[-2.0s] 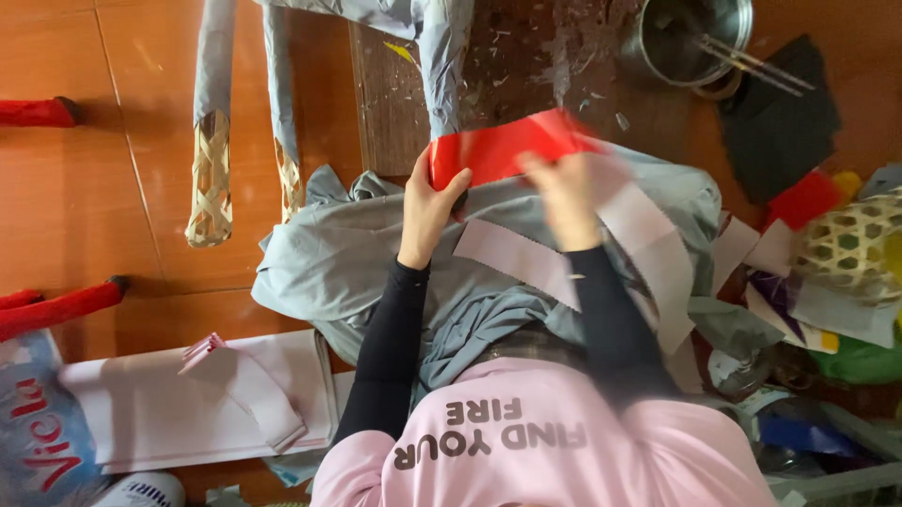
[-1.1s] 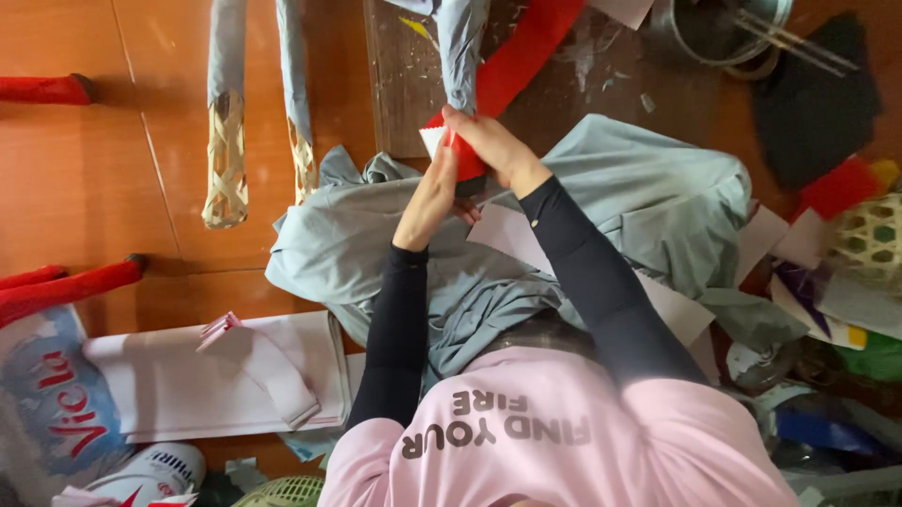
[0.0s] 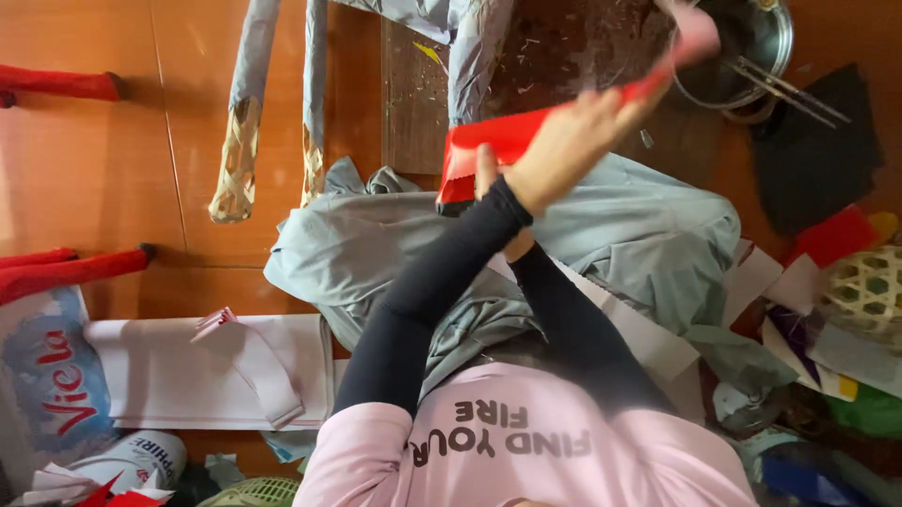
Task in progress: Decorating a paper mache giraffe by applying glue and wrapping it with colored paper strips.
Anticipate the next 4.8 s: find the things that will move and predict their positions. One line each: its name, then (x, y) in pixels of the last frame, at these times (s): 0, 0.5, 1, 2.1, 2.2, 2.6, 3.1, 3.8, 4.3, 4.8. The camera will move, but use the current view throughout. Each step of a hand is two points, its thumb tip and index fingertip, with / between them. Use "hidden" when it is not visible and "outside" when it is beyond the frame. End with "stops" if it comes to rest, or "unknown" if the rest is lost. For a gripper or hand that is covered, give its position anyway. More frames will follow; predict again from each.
paper-covered bamboo giraffe: (430, 21) (436, 28) (441, 26) (390, 24) (385, 25) (397, 26) (385, 22) (392, 21) outside outside
long red paper strip: (521, 134) (531, 139) (516, 112) (495, 112) (491, 116) (502, 134) (441, 141) (507, 105) (464, 99) (439, 113)
left hand: (595, 119)/(639, 75) (483, 165)/(467, 148) (476, 174)/(460, 150) (553, 95)/(596, 29) (551, 124)/(575, 57) (468, 156)/(426, 109) (474, 163)/(428, 113) (466, 108)/(425, 44) (465, 126)/(420, 80) (469, 129)/(420, 75)
right hand: (479, 166)/(475, 157) (499, 153)/(489, 150) (451, 139)/(453, 152) (461, 130)/(456, 129) (470, 133)/(465, 133) (490, 157)/(478, 155) (445, 103)/(428, 112) (503, 110)/(493, 96) (485, 124)/(478, 131) (436, 60)/(429, 75)

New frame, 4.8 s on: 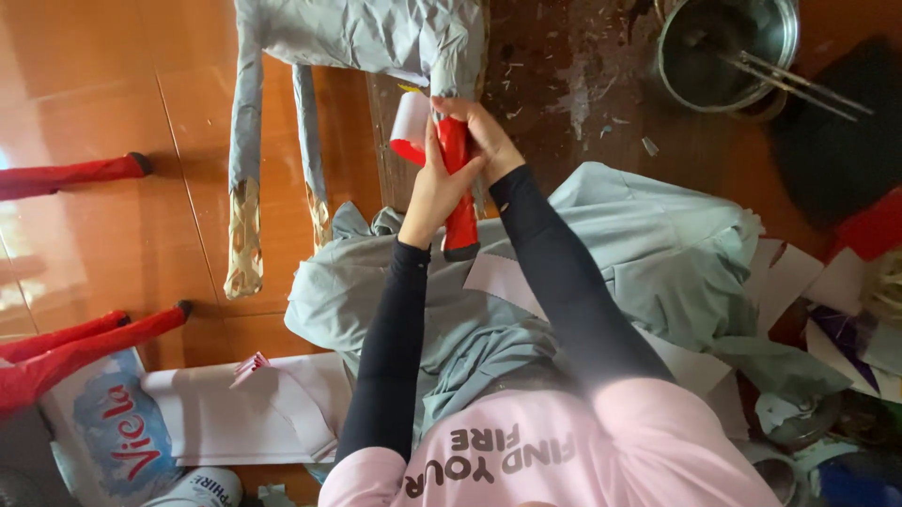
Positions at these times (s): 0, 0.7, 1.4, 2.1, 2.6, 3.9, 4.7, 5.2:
paper-covered bamboo giraffe: (364, 35) (361, 34) (366, 35) (368, 37) (365, 37) outside outside outside
long red paper strip: (448, 148) (464, 90) (452, 125) (456, 136) (455, 142) (467, 38) (449, 52) (467, 44)
left hand: (480, 161)/(426, 113) (475, 165)/(479, 132) (477, 182)/(448, 154) (482, 187)/(455, 159) (478, 231)/(461, 187) (298, 222)/(265, 212) (311, 252)/(273, 251) (358, 262)/(329, 250)
right hand: (440, 98)/(435, 112) (478, 93)/(473, 90) (482, 74)/(483, 70) (450, 69)/(477, 31) (456, 67)/(472, 29) (498, 139)/(500, 96) (502, 141)/(498, 102) (561, 356)/(501, 294)

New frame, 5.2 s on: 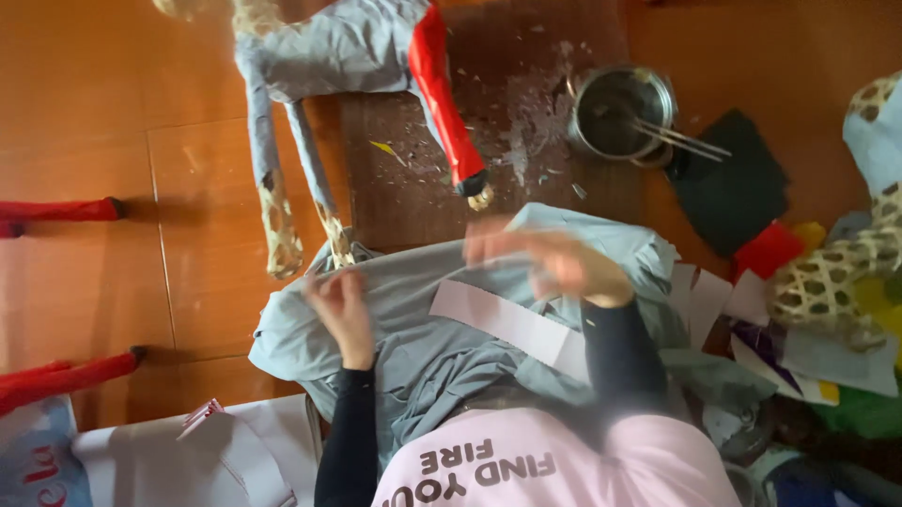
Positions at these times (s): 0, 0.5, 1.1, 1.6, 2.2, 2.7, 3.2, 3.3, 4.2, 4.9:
black paper sheet: hidden hidden hidden (726, 182) (702, 208) (669, 210) (508, 237) (508, 239) (510, 236) (480, 242)
left hand: (350, 277)/(323, 268) (450, 267)/(446, 265) (443, 258)/(442, 257) (439, 256)/(437, 255) (444, 257)/(442, 253) (466, 261)/(465, 251) (473, 273)/(474, 250) (468, 271)/(469, 254) (455, 260)/(458, 258) (446, 256)/(451, 252)
right hand: (536, 289)/(484, 251) outside/(630, 504) (702, 201)/(709, 199) (700, 209)/(704, 209) (705, 216)/(711, 233) (592, 236)/(598, 252) (468, 261)/(476, 269) (468, 260)/(474, 268) (481, 265)/(480, 255) (517, 251)/(521, 244)

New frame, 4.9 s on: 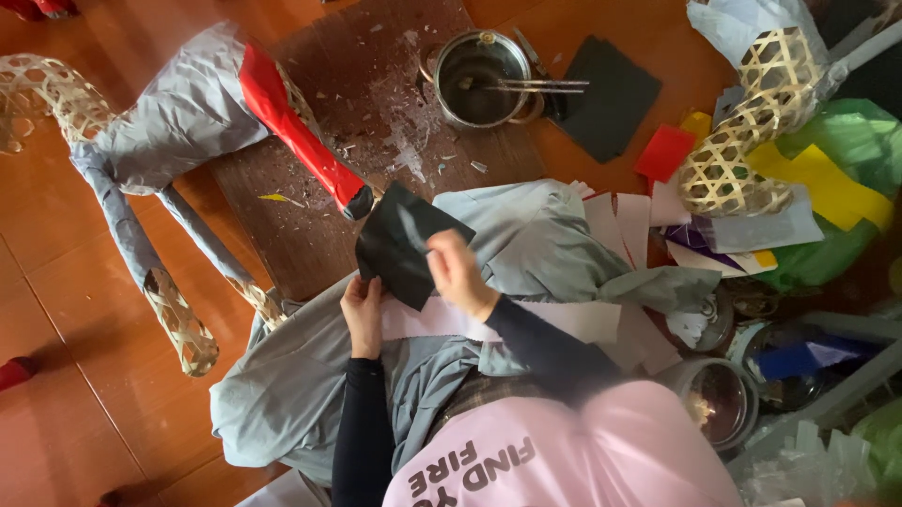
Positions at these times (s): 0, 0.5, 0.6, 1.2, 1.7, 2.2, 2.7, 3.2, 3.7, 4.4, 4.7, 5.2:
black paper sheet: (399, 253) (410, 247) (412, 247) (412, 242) (408, 241) (407, 244) (406, 242) (409, 241) (409, 243) (394, 241) (376, 257) (366, 249)
black paper sheet: (430, 228) (648, 120) (645, 129) (602, 130) stops
right hand: (433, 250)/(433, 243) (641, 178)/(667, 171) (636, 181)/(660, 182) (619, 169)/(654, 153) (443, 222)/(440, 217) (443, 222)/(443, 213) (445, 223)/(449, 197) (454, 223)/(451, 198) (449, 220)/(454, 217) (434, 227)/(454, 228) (435, 222)/(460, 229) (442, 213)/(458, 219)

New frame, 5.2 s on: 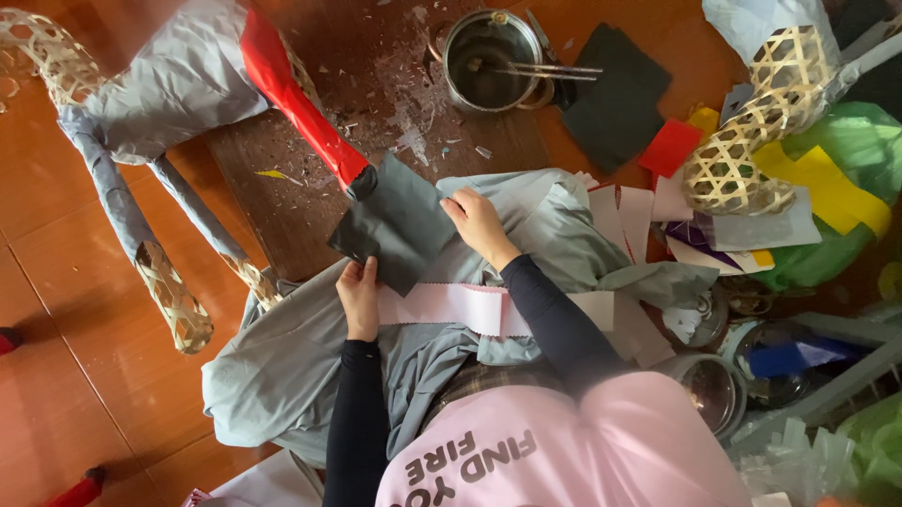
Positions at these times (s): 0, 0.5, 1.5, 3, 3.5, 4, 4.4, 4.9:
black paper sheet: (364, 237) (356, 235) (384, 225) (384, 227) (387, 228) (387, 230) (382, 227) (391, 261)
black paper sheet: (409, 215) (409, 217) (402, 194) (403, 194) (403, 192) (404, 195) (407, 218) (360, 261)
left hand: (370, 257)/(378, 262) (367, 257)/(374, 269) (411, 398)/(419, 381) unknown
right hand: (442, 202)/(458, 209) (446, 196)/(464, 207) (425, 231)/(413, 211) (424, 227)/(414, 214) (425, 225)/(416, 214) (426, 228)/(415, 216) (431, 222)/(434, 229) (421, 218)/(416, 224)

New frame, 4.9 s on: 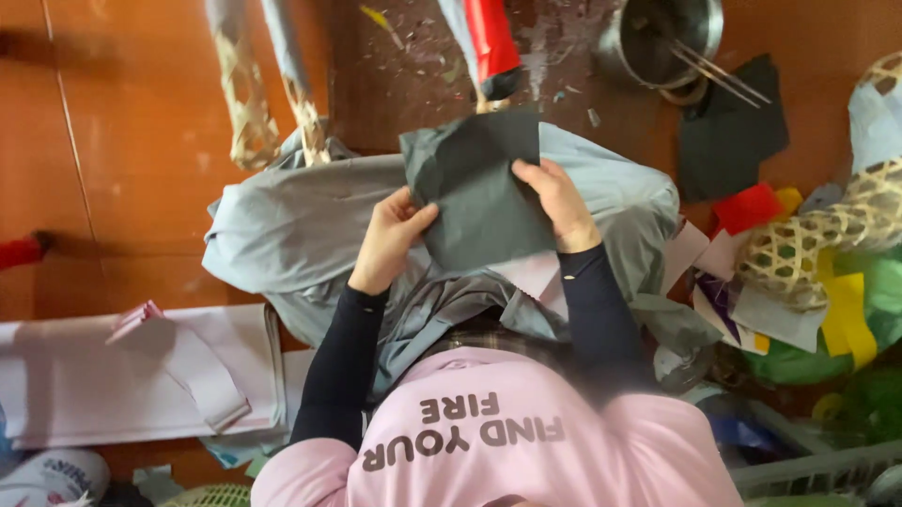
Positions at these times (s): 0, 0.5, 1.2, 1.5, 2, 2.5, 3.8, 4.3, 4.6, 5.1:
paper-covered bamboo giraffe: (261, 35) (261, 35) outside outside outside (363, 62) (360, 60) (357, 70) (358, 71) (357, 77)
long red paper strip: (490, 35) (490, 35) outside (509, 20) stops
black paper sheet: (465, 190) (397, 179) (390, 190) (400, 186) (391, 188) (372, 165) (368, 151) (390, 160) (386, 166) (399, 166)
black paper sheet: (496, 190) (425, 205) stops
left hand: (433, 208)/(436, 190) (357, 182)/(377, 168) (362, 188)/(380, 182) (355, 182)/(385, 178) (347, 181)/(384, 173) (402, 197)/(394, 169) (377, 168)/(383, 156) (363, 134)/(352, 123) (374, 128)/(359, 107) (387, 131)/(357, 100)
right hand: (520, 167)/(507, 168) (463, 161)/(461, 124) outside (539, 113)/(515, 113) (461, 202)/(442, 163) (408, 149)/(408, 139) (391, 135)/(405, 122) (378, 130)/(394, 123) (378, 133)/(396, 132) (423, 124)/(416, 125)

